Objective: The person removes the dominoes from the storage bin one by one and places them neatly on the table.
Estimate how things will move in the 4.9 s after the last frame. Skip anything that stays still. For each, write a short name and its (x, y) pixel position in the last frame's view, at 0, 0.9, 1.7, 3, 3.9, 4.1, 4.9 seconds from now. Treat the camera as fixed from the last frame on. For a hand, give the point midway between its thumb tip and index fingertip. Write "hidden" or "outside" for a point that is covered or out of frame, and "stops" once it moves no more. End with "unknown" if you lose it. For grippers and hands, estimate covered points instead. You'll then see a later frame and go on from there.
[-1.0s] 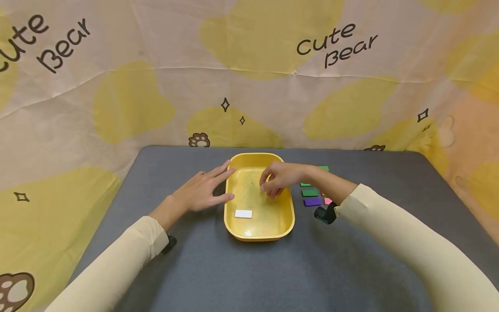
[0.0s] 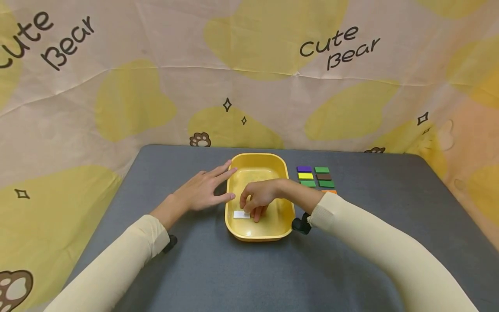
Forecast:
white domino: (242, 214) (236, 215) (237, 214) (282, 189) (317, 202) (318, 207) (318, 212)
right hand: (240, 212) (233, 217) (233, 216) (285, 189) (318, 202) (320, 208) (321, 212)

